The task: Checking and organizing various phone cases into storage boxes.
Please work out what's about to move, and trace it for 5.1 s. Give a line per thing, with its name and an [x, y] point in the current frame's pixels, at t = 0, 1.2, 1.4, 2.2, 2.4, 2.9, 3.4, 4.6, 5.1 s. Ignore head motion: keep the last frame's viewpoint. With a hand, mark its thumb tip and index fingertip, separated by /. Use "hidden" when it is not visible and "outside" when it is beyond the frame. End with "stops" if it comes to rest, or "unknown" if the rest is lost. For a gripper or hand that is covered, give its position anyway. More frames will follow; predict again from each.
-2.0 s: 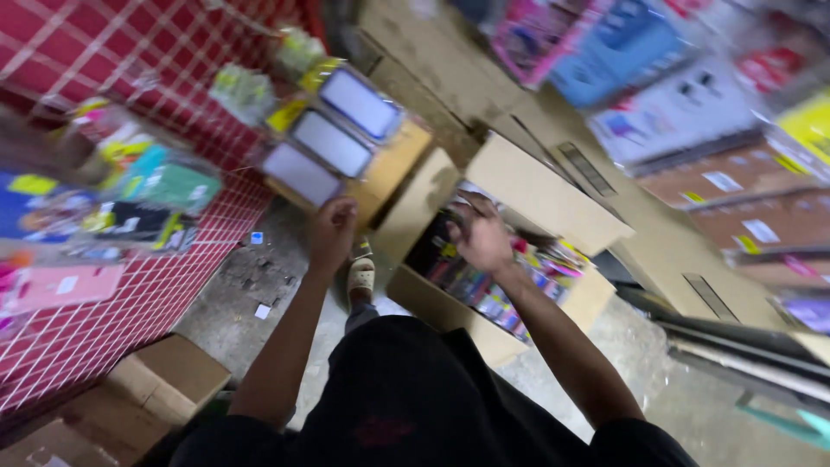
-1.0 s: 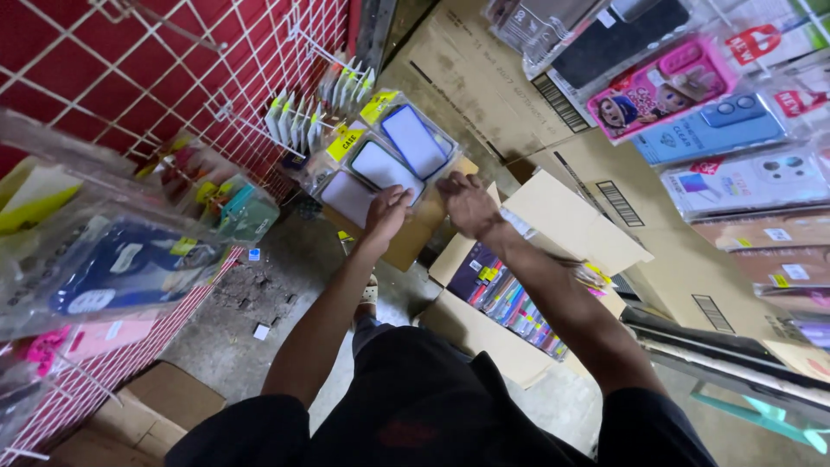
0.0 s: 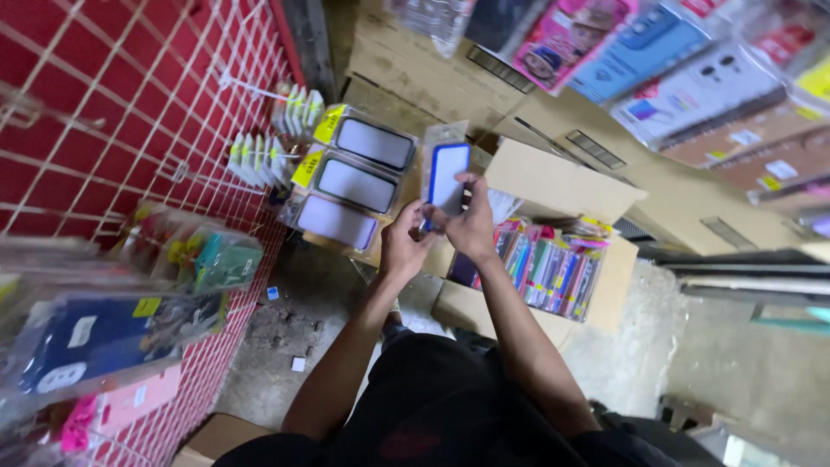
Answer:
blue phone case: [447, 183] [639, 260] [624, 279] [604, 295] [606, 293] [607, 284] [597, 280] [599, 281] [610, 292]
clear plastic sleeve: [444, 166] [556, 195] [582, 204] [598, 197] [601, 196] [573, 201] [570, 215] [595, 283] [610, 287]
left hand: [437, 231]/[426, 201] [607, 291]/[612, 270] [633, 296]/[638, 284] [661, 303]/[662, 298] [667, 307]/[672, 300] [659, 317]/[678, 286] [641, 316]/[659, 279] [682, 383]/[690, 342] [669, 363]/[663, 355]
right hand: [427, 209]/[462, 180] [762, 318]/[712, 280] [730, 348]/[705, 302] [684, 362]/[702, 334] [684, 360]/[702, 331] [685, 351]/[709, 325] [685, 363]/[713, 335] [703, 370]/[709, 363] [684, 356]/[691, 367]

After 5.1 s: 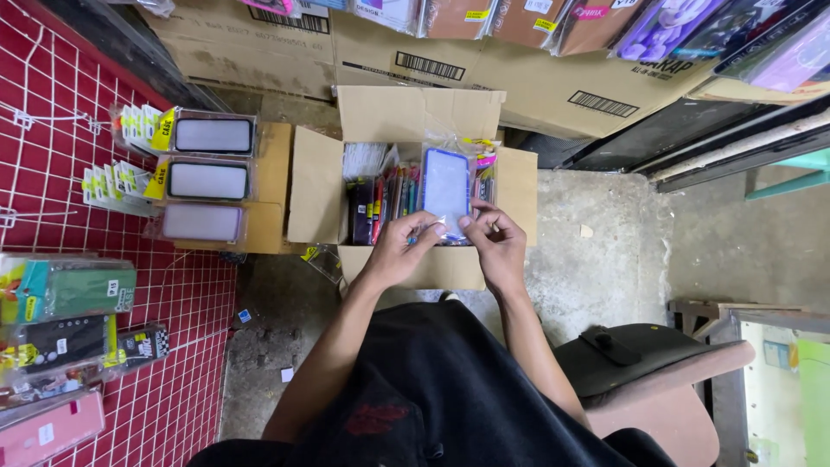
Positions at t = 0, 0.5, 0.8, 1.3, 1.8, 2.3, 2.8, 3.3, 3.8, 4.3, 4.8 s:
blue phone case: [446, 193] [422, 193] [396, 195] [337, 210] [353, 210] [416, 144] [417, 151] hidden hidden hidden hidden
clear plastic sleeve: [446, 188] [423, 185] [397, 186] [340, 200] [353, 210] [416, 144] [417, 151] hidden hidden hidden hidden
lavender phone case: [201, 222] [201, 222] [201, 222] [201, 222] [201, 222] [201, 222] [201, 222] [201, 222] [201, 222] [201, 222] [189, 238]
clear plastic sleeve with label: [196, 222] [196, 222] [196, 222] [196, 222] [196, 222] [196, 222] [196, 222] [196, 222] [196, 222] [196, 222] [183, 237]
left hand: [441, 234]/[441, 228] [412, 229]/[415, 215] [382, 231]/[383, 226] [318, 241]/[326, 236] [335, 221]/[336, 209] [400, 154]/[405, 142] [407, 157]/[408, 143] [409, 174]/[413, 157] [366, 165]/[362, 148] [205, 258]/[204, 256] [206, 265]/[210, 267]
right hand: [465, 222]/[474, 231] [443, 228]/[451, 232] [397, 233]/[412, 224] [351, 245]/[361, 226] [363, 211]/[367, 188] [432, 147]/[409, 124] [433, 155]/[418, 147] [430, 163]/[421, 160] [404, 161]/[403, 145] [232, 228]/[222, 223] [226, 270]/[212, 266]

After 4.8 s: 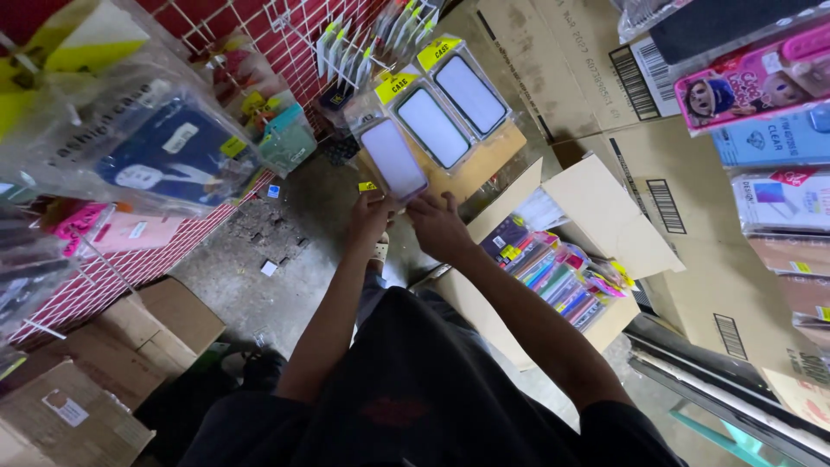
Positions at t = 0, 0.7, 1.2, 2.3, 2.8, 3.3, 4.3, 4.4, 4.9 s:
lavender phone case: [393, 158] [419, 176] [507, 182] [585, 244] [501, 239] [495, 237] [501, 219] stops
clear plastic sleeve with label: [389, 152] [412, 162] [477, 166] [508, 186] [493, 170] [484, 169] [483, 177] [491, 178] [494, 162]
left hand: [392, 197]/[385, 194] [411, 211]/[405, 203] [458, 228]/[463, 175] [489, 210]/[511, 188] [487, 202]/[493, 188] [485, 202]/[492, 189] [483, 222]/[503, 193] [487, 226]/[508, 200] [478, 225]/[502, 194]
right hand: [419, 229]/[409, 213] [405, 208]/[430, 177] [476, 200]/[513, 188] [611, 273]/[586, 233] [516, 283]/[519, 253] [493, 271]/[506, 241] [492, 252]/[520, 225] [494, 253]/[523, 224] [503, 263]/[526, 229]

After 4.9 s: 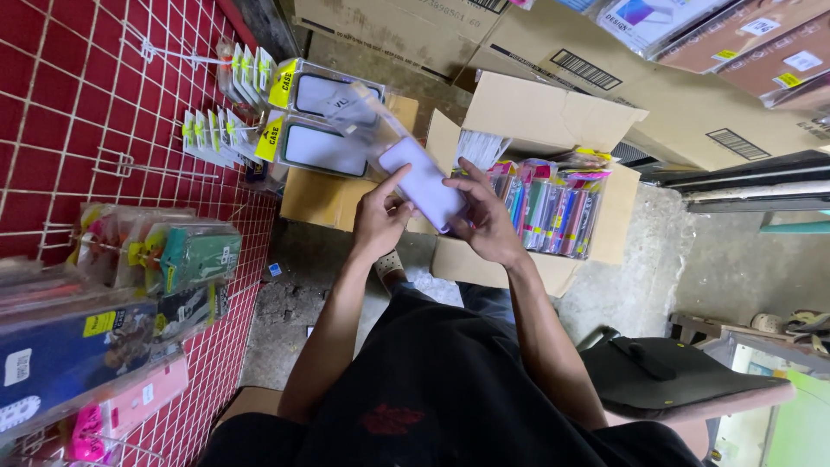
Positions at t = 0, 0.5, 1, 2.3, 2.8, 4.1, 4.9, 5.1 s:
lavender phone case: [423, 183] [424, 183] [430, 171] [433, 171] [464, 167] [610, 156] [594, 162] [587, 165]
clear plastic sleeve with label: [384, 140] [392, 144] [424, 162] [429, 164] [462, 157] [609, 145] [594, 162] [587, 165]
left hand: [408, 207]/[408, 165] [411, 210]/[413, 169] [432, 229]/[442, 187] [442, 225]/[440, 211] [460, 217]/[438, 173] [593, 189]/[588, 170] [585, 157]/[588, 148] [571, 172]/[578, 162]
right hand: [451, 225]/[444, 185] [449, 236]/[444, 188] [451, 228]/[448, 184] [451, 217]/[456, 210] [469, 213]/[494, 173] [636, 191]/[646, 145] [616, 168]/[601, 155] [604, 172]/[598, 149]

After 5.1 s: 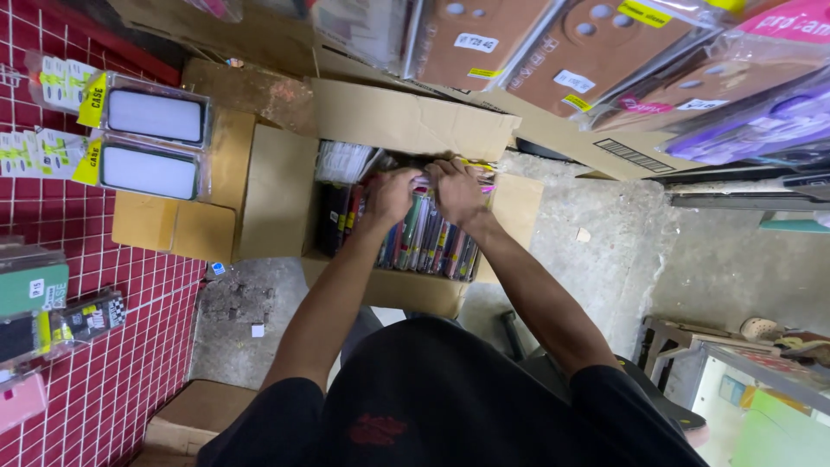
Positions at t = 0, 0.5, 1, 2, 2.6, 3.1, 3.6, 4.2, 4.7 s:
dark green phone case: [149, 171] [149, 171] [149, 171] [167, 194] [147, 192] [187, 176] [221, 189] [325, 183] [424, 184]
clear sleeve with yellow CASE header: [137, 170] [137, 170] [137, 170] [157, 187] [133, 186] [132, 172] [161, 164] [188, 166] [285, 200]
left hand: [409, 190]/[419, 178] [400, 212]/[402, 187] [191, 217]/[188, 207] [174, 226]/[182, 227] [121, 250]/[121, 242] [135, 274]/[100, 248] [138, 275]/[114, 250] [181, 271]/[164, 248] [286, 275]/[273, 268]
right hand: [437, 192]/[431, 166] [422, 214]/[420, 176] [224, 210]/[206, 193] [150, 268]/[148, 266] [122, 246]/[127, 218] [137, 223]/[155, 200] [188, 240]/[174, 206] [328, 240]/[272, 199] [469, 245]/[398, 213]

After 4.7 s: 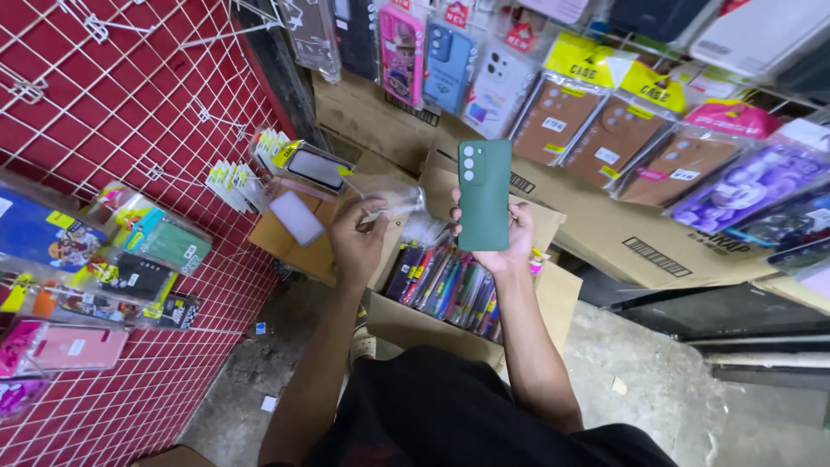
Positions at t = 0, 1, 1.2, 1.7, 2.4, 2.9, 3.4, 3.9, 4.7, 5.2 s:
dark green phone case: [484, 195] [481, 297] [489, 298] [493, 297] [480, 304] [499, 284] [491, 283] [486, 279] [491, 284] [489, 250]
clear sleeve with yellow CASE header: [385, 197] [450, 248] [448, 249] [438, 253] [452, 259] [496, 273] [490, 276] [484, 269] [492, 274] [499, 244]
left hand: [387, 214]/[383, 203] [449, 263]/[448, 248] [452, 275]/[454, 256] [465, 301]/[474, 266] [456, 316]/[453, 258] [483, 351]/[493, 284] [488, 342]/[491, 294] [489, 333]/[492, 310] [477, 328]/[488, 312] [457, 272]/[465, 271]
right hand: [514, 205]/[471, 181] [494, 337]/[495, 299] [498, 337]/[503, 301] [497, 337]/[507, 302] [514, 364]/[510, 336] [520, 341]/[523, 324] [517, 353]/[524, 334] [513, 325]/[522, 329] [507, 327]/[514, 313] [502, 257]/[520, 246]

